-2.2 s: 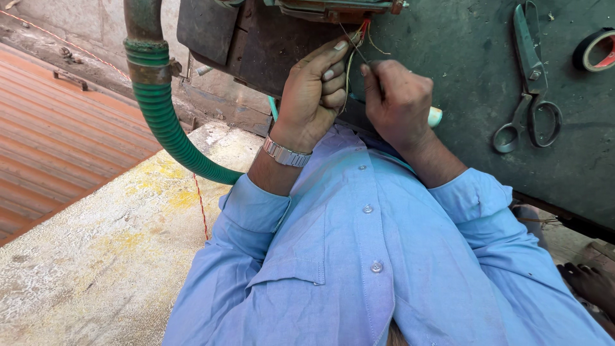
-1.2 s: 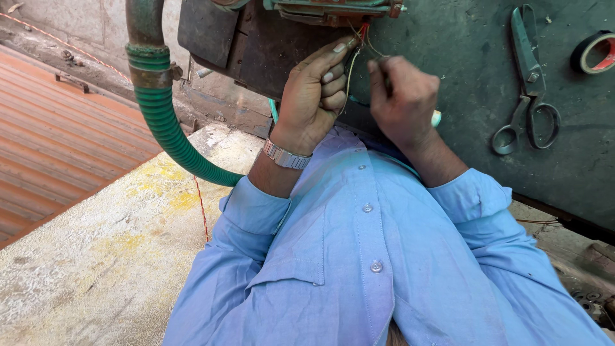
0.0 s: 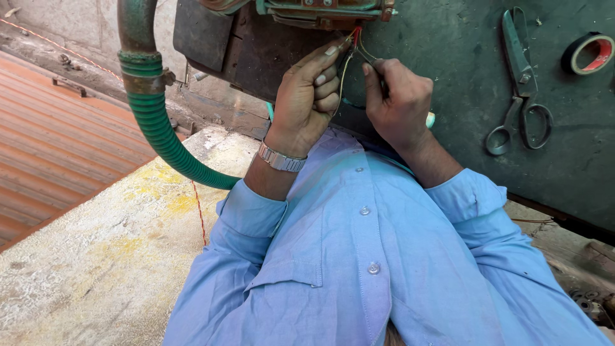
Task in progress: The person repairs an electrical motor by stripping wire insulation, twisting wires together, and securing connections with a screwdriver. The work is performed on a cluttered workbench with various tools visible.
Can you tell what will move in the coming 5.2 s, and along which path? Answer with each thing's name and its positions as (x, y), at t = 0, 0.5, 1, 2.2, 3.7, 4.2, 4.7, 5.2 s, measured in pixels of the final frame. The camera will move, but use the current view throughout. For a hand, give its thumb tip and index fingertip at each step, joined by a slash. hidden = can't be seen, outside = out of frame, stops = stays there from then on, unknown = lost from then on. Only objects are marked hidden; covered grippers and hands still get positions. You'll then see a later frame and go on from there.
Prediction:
thin dark metal blade knife: (370, 62) (366, 63) (360, 65) (402, 56) (388, 34) (393, 42) (402, 32) (396, 63)
bunch of thin red and yellow motor wires: (351, 46) (353, 43) (351, 45) (345, 46) (350, 43) (350, 52) (360, 44) (355, 60)
left hand: (330, 51)/(343, 41) (330, 50)/(346, 40) (330, 49)/(343, 40) (336, 50)/(337, 41) (348, 73)/(349, 50) (369, 104)/(363, 92) (350, 58)/(340, 49) (346, 62)/(342, 51)
right hand: (365, 67)/(373, 74) (362, 68)/(371, 77) (359, 72)/(368, 80) (394, 48)/(392, 38) (362, 44)/(360, 55) (363, 69)/(370, 67) (381, 41)/(378, 54) (361, 76)/(365, 73)

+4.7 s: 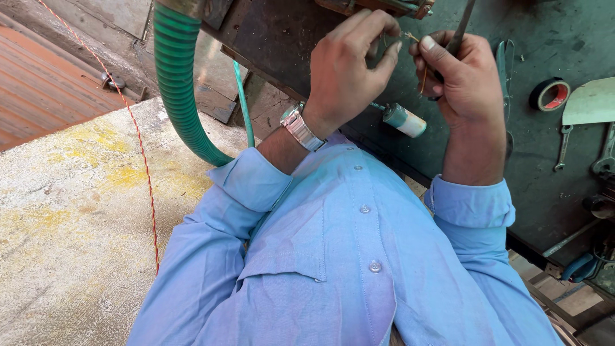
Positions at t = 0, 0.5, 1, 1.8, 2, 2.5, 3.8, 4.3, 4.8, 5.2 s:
thin dark metal blade knife: (458, 37) (442, 66) (441, 65) (441, 72) (434, 74) (461, 59) (459, 97) stops
bunch of thin red and yellow motor wires: (408, 37) (397, 51) (396, 54) (395, 42) (391, 41) (391, 53) (384, 49) (382, 41) (373, 38) (375, 37)
left hand: (397, 47)/(393, 33) (391, 50)/(395, 36) (391, 61)/(392, 48) (390, 43)/(382, 43) (396, 47)/(386, 43) (380, 32)/(380, 15) (381, 47)/(383, 36) (376, 44)/(379, 32) (370, 46)/(369, 34) (375, 43)/(368, 33)
right hand: (426, 41)/(418, 53) (394, 70)/(397, 68) (394, 70)/(397, 68) (393, 80)/(393, 79) (389, 84)/(388, 84) (456, 65)/(446, 55) (389, 63)/(393, 59) (387, 49)/(391, 47) (383, 38)/(381, 29) (387, 35)/(384, 33)

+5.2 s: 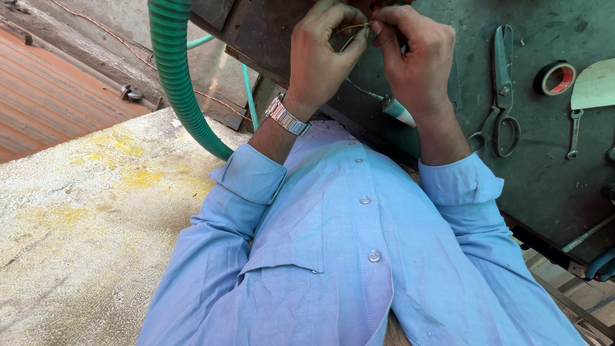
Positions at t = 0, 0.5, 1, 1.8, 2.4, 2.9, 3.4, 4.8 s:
thin dark metal blade knife: (455, 75) (455, 75) (455, 75) (455, 75) (427, 58) (402, 43) (378, 33) (376, 28)
bunch of thin red and yellow motor wires: (368, 25) (373, 20) (367, 25) (362, 13) (358, 21) (360, 24) (362, 18) (357, 15)
left hand: (369, 30)/(361, 21) (371, 26)/(363, 11) (398, 57)/(398, 59) (367, 32)/(365, 31) (361, 48)/(364, 39) (360, 39)/(365, 42) (363, 41)/(365, 47) (357, 41)/(360, 40)
right hand: (379, 21)/(376, 19) (401, 34)/(409, 36) (446, 50)/(447, 49) (439, 81)/(447, 78) (427, 88)/(445, 80) (407, 57)/(402, 46) (381, 41)/(381, 37) (379, 32)/(380, 35)

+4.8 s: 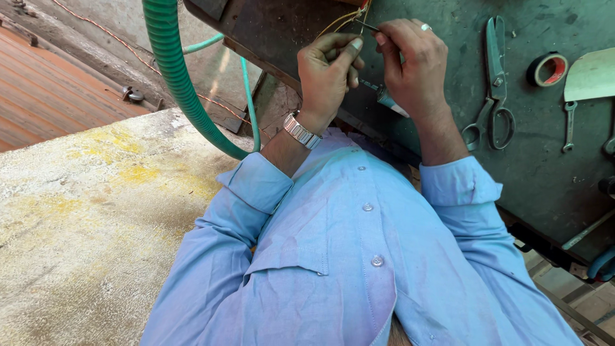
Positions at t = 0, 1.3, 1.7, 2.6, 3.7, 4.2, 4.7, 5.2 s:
left hand: (359, 43)/(362, 41) (362, 37)/(365, 38) (365, 38)/(369, 36) (364, 39)/(369, 37) (364, 38)/(368, 33) stops
right hand: (381, 34)/(382, 37) (372, 39)/(375, 43) (382, 34)/(386, 40) (386, 33)/(391, 40) (381, 35)/(385, 41) (381, 33)/(383, 40) (391, 39)/(385, 32) (388, 28)/(382, 23)

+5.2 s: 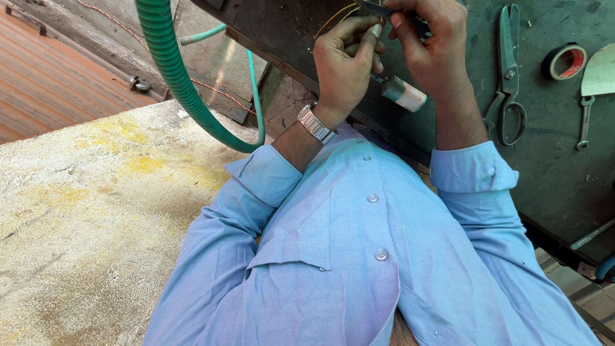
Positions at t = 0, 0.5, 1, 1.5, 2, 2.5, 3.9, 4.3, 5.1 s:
thin dark metal blade knife: (384, 12) (375, 12) (366, 17) (372, 9) (376, 16) (424, 16) (416, 29) (417, 28) (429, 21)
bunch of thin red and yellow motor wires: (363, 9) (353, 10) (354, 6) (363, 3) (367, 1) (376, 2) (384, 9) (385, 7) (389, 7)
left hand: (377, 29)/(381, 21) (375, 28)/(378, 21) (371, 29)/(375, 25) (373, 28)/(376, 24) (374, 27)/(377, 23) (378, 29)/(384, 13) (386, 22)/(387, 22) (384, 22)/(388, 20) (390, 19)/(396, 14)
right hand: (397, 15)/(390, 10) (393, 14)/(387, 13) (382, 19)/(382, 22) (391, 14)/(386, 14) (390, 20)/(390, 20) (384, 32)/(402, 19) (390, 34)/(399, 30) (391, 34)/(398, 27) (395, 26)/(399, 26)

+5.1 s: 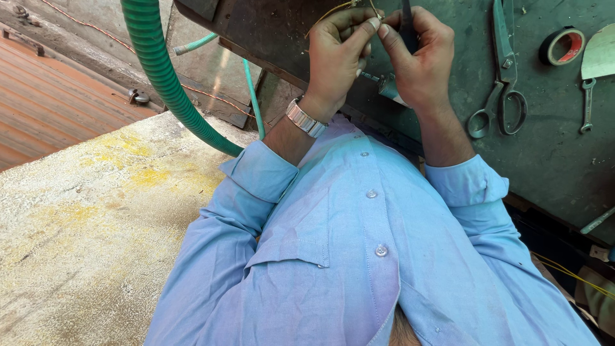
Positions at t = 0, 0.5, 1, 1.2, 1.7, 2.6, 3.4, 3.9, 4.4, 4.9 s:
thin dark metal blade knife: (407, 21) (400, 22) (409, 18) (409, 16) (402, 12) (423, 11) (471, 75) stops
large metal scissors: (505, 71) (505, 71) (505, 71) (505, 71) (505, 71) (505, 71) (497, 85) (453, 117) (405, 93) (404, 76)
bunch of thin red and yellow motor wires: (372, 9) (371, 12) (370, 9) (371, 8) (367, 6) (364, 0) (362, 0) (362, 7) stops
left hand: (374, 21)/(380, 15) (373, 22)/(375, 16) (373, 22)/(375, 16) (375, 24)/(376, 16) (373, 19)/(368, 15) (367, 18)/(362, 9) (361, 6)/outside (359, 16)/(353, 14) (362, 14)/(355, 15) (366, 16)/(359, 17)
right hand: (380, 27)/(384, 27) (384, 29)/(380, 32) (387, 15)/(394, 21) (388, 16)/(390, 21) (384, 17)/(382, 23) (403, 26)/(401, 18) (479, 134)/(499, 124) (442, 170)/(439, 148) (421, 134)/(410, 126) (414, 125)/(410, 115)

